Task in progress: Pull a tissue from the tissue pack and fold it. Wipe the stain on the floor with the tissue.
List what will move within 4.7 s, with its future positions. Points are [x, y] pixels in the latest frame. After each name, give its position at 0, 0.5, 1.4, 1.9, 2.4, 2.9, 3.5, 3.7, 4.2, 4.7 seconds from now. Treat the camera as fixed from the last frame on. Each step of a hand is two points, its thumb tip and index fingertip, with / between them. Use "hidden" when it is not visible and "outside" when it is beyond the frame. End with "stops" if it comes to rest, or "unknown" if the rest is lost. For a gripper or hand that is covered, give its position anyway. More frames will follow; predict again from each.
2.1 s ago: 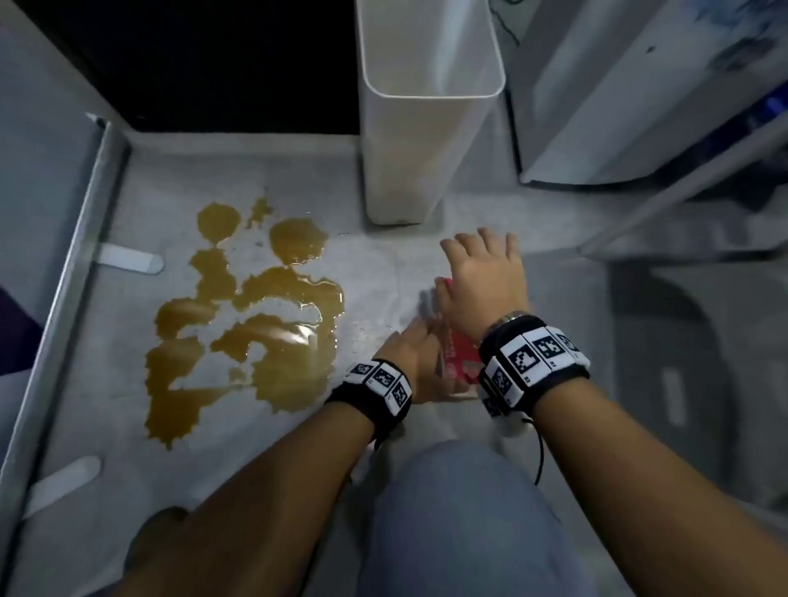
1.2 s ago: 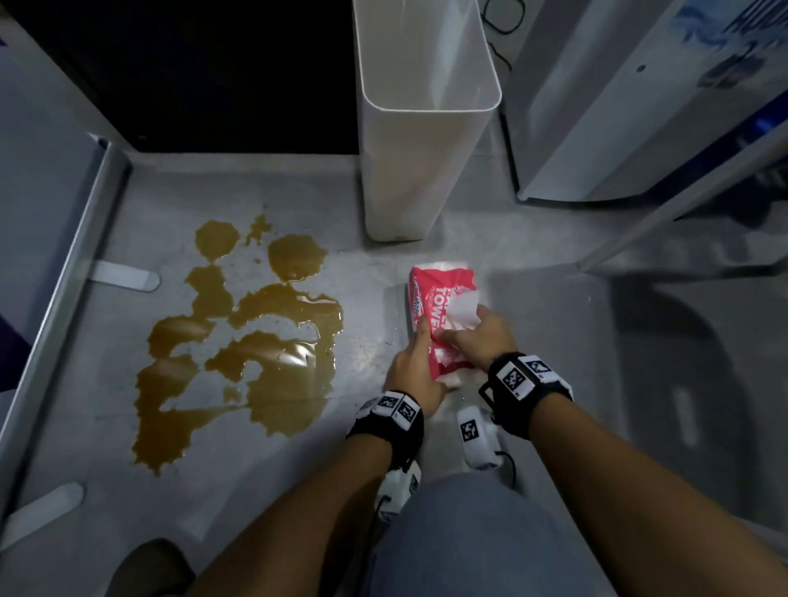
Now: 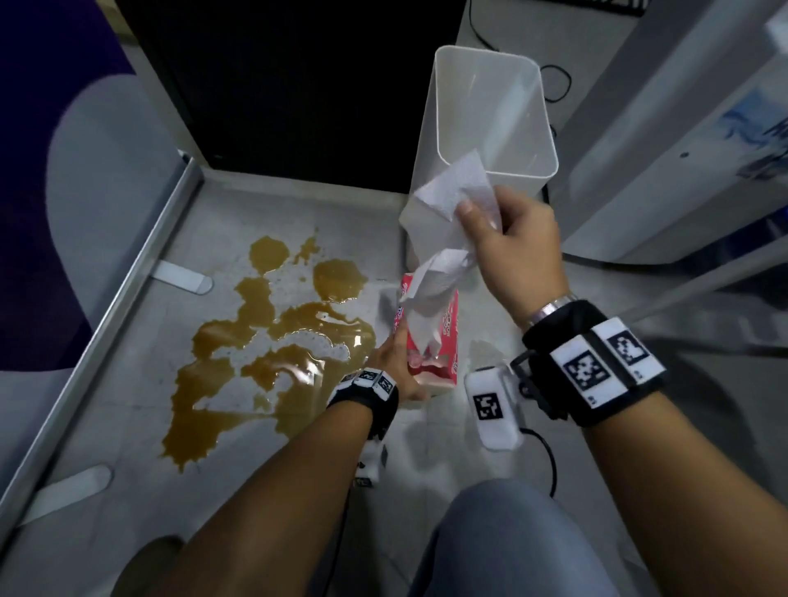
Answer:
white paper tissue: [448, 215] [245, 234] [121, 229] [164, 248] [164, 297] [163, 241] [196, 271] [190, 268] [206, 232] [323, 356]
left hand: [431, 392]/[410, 335] [178, 198]/[183, 126] [48, 235]/[64, 227] outside/[54, 205] [91, 271]/[98, 221] [140, 237]/[152, 227] [81, 185]/[147, 224] [144, 263]/[151, 237] [155, 245]/[146, 208] [238, 451]/[237, 420]
right hand: [465, 206]/[459, 217] [280, 169]/[243, 158] [157, 329]/[160, 213] [273, 213]/[241, 204] [227, 253]/[235, 184] [184, 238]/[199, 242] [217, 215]/[195, 215] [218, 203]/[186, 184] [206, 243]/[209, 232] [348, 367]/[322, 340]

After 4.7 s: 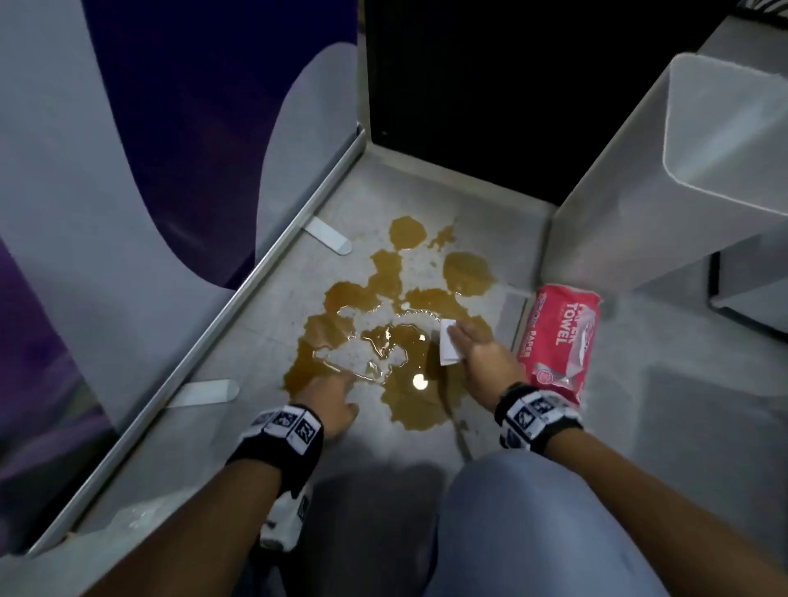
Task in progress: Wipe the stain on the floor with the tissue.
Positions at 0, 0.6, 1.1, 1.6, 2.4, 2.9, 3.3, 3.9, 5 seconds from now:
white paper tissue: [451, 342] [466, 366] [463, 365] [412, 333] [409, 350] [452, 373] [452, 374] [415, 395] [408, 344]
left hand: [356, 406]/[356, 378] [365, 442]/[347, 415] [368, 453]/[364, 387] [355, 454]/[364, 397] [360, 446]/[368, 385] stops
right hand: [473, 360]/[452, 327] [453, 389]/[453, 356] [443, 383]/[450, 353] [391, 351]/[396, 324] [409, 372]/[393, 348] [440, 381]/[442, 353] [434, 388]/[449, 360] [428, 409]/[417, 395] [419, 353]/[420, 345]

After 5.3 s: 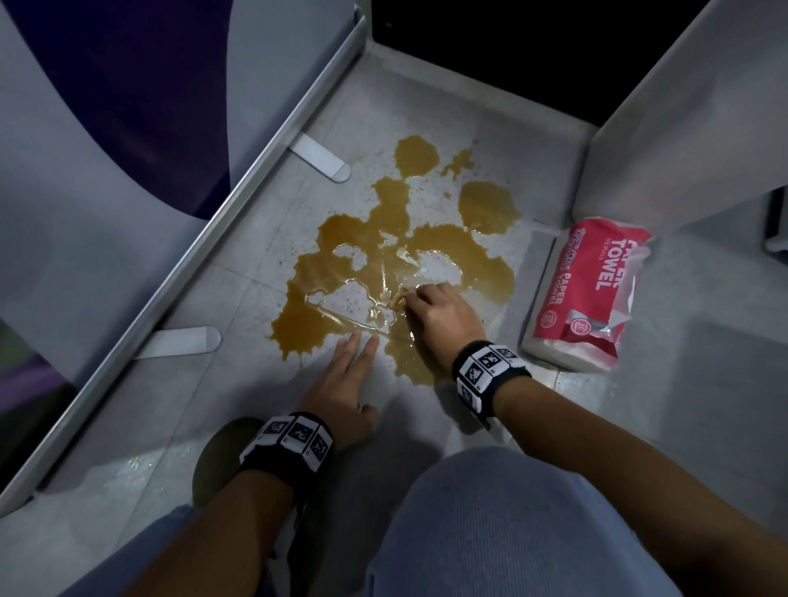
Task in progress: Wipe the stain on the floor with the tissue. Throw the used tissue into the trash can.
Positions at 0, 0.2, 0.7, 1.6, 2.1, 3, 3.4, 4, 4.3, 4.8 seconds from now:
white paper tissue: [406, 303] [400, 321] [403, 358] [434, 312] [438, 329] [406, 364] [452, 357] [446, 265] [546, 135] outside
left hand: [367, 405]/[375, 334] [366, 406]/[374, 333] [366, 406]/[374, 333] [366, 407]/[379, 330] [367, 410]/[380, 326] [366, 409]/[366, 318] [369, 410]/[373, 321] [366, 327]/[369, 268] [438, 194]/[451, 129] [761, 136]/outside
right hand: [420, 317]/[416, 302] [421, 339]/[412, 316] [420, 366]/[410, 350] [442, 356]/[428, 328] [454, 333]/[452, 315] [404, 373]/[400, 366] [459, 365]/[448, 354] [449, 262]/[443, 249] [555, 128]/[552, 104] outside

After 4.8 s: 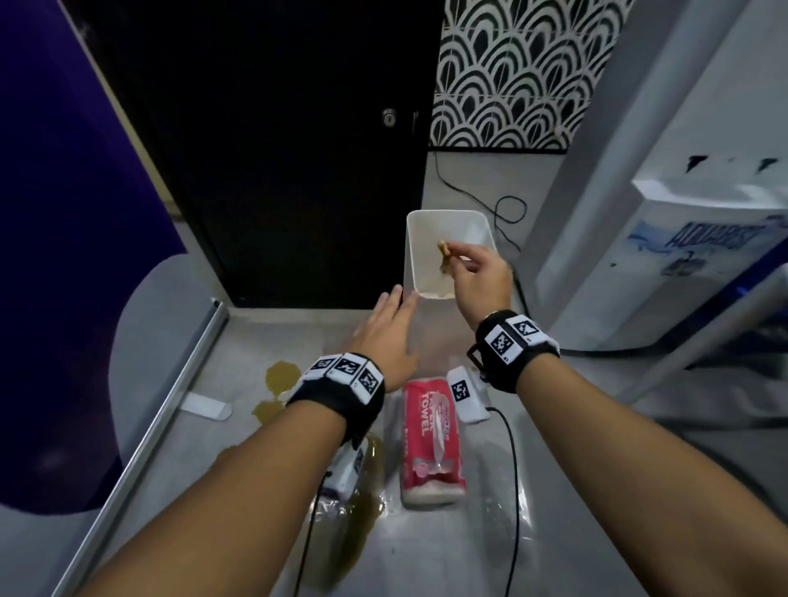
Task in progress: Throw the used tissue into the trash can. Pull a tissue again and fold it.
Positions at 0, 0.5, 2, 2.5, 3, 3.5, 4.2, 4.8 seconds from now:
red paper towel pack: [432, 441] [432, 441] [426, 438] [396, 444] stops
white paper tissue: [437, 437] [437, 437] hidden [347, 413] [245, 449] [243, 465] [242, 472] [245, 495]
left hand: [410, 351]/[410, 288] [428, 350]/[433, 285] [442, 494]/[407, 433] [378, 470]/[383, 472] [213, 448]/[215, 462] [197, 494]/[204, 471] [151, 506]/[173, 491] [211, 509]/[205, 500]
right hand: [449, 258]/[441, 245] [453, 289]/[442, 283] [425, 395]/[444, 433] [365, 364]/[391, 410] [298, 392]/[311, 430] [284, 410]/[295, 442] [296, 427]/[289, 435] [282, 416]/[281, 434]

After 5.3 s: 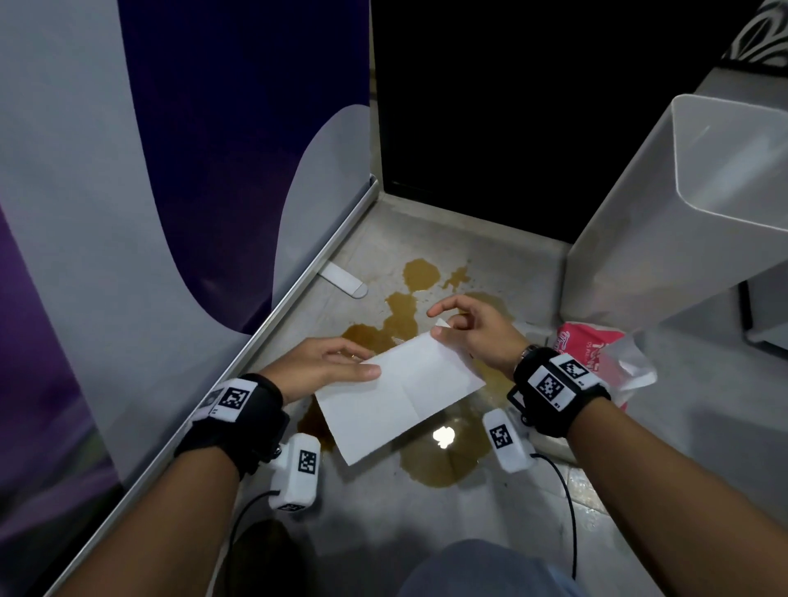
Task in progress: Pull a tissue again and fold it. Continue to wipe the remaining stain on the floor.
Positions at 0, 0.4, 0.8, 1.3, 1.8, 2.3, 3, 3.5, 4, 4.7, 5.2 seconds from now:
white paper tissue: [399, 391] [411, 361] [421, 363] [435, 410] [454, 435] [509, 400] [495, 425] [486, 427] [459, 410] [408, 418] [417, 431]
left hand: [381, 370]/[376, 360] [390, 363]/[386, 372] [372, 368]/[388, 360] [410, 403]/[411, 385] [406, 456]/[403, 426] [379, 460]/[384, 454] [358, 569]/[348, 477] [368, 574]/[349, 468] [369, 529]/[352, 443] stops
right hand: [432, 330]/[431, 318] [440, 321]/[449, 316] [435, 370]/[427, 359] [443, 369]/[429, 369] [463, 429]/[452, 427] [520, 419]/[515, 383] [477, 449]/[485, 414] [464, 445]/[479, 413] [436, 432]/[450, 397] [403, 451]/[391, 412] [412, 448]/[403, 423]

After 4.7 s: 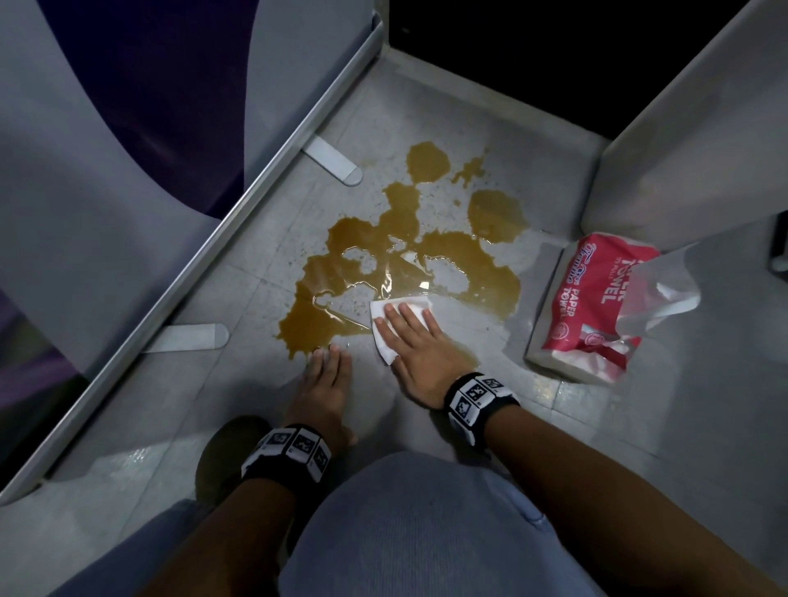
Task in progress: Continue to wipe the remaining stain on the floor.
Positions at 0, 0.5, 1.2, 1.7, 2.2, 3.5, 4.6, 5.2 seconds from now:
white paper tissue: [401, 325] [412, 339] [415, 348] [425, 356] [437, 347] [453, 363] [402, 348] [376, 292]
left hand: [358, 430]/[341, 345] [357, 428]/[341, 346] [348, 473]/[331, 383] [342, 475]/[335, 380] [340, 475]/[332, 383] [340, 480]/[335, 384] [354, 436]/[341, 351] [354, 433]/[341, 349]
right hand: [394, 357]/[383, 317] [405, 356]/[396, 330] [412, 376]/[406, 360] [442, 347]/[436, 343] [467, 343]/[458, 338] [470, 374]/[462, 352] [413, 361]/[401, 343] [378, 303]/[371, 294]

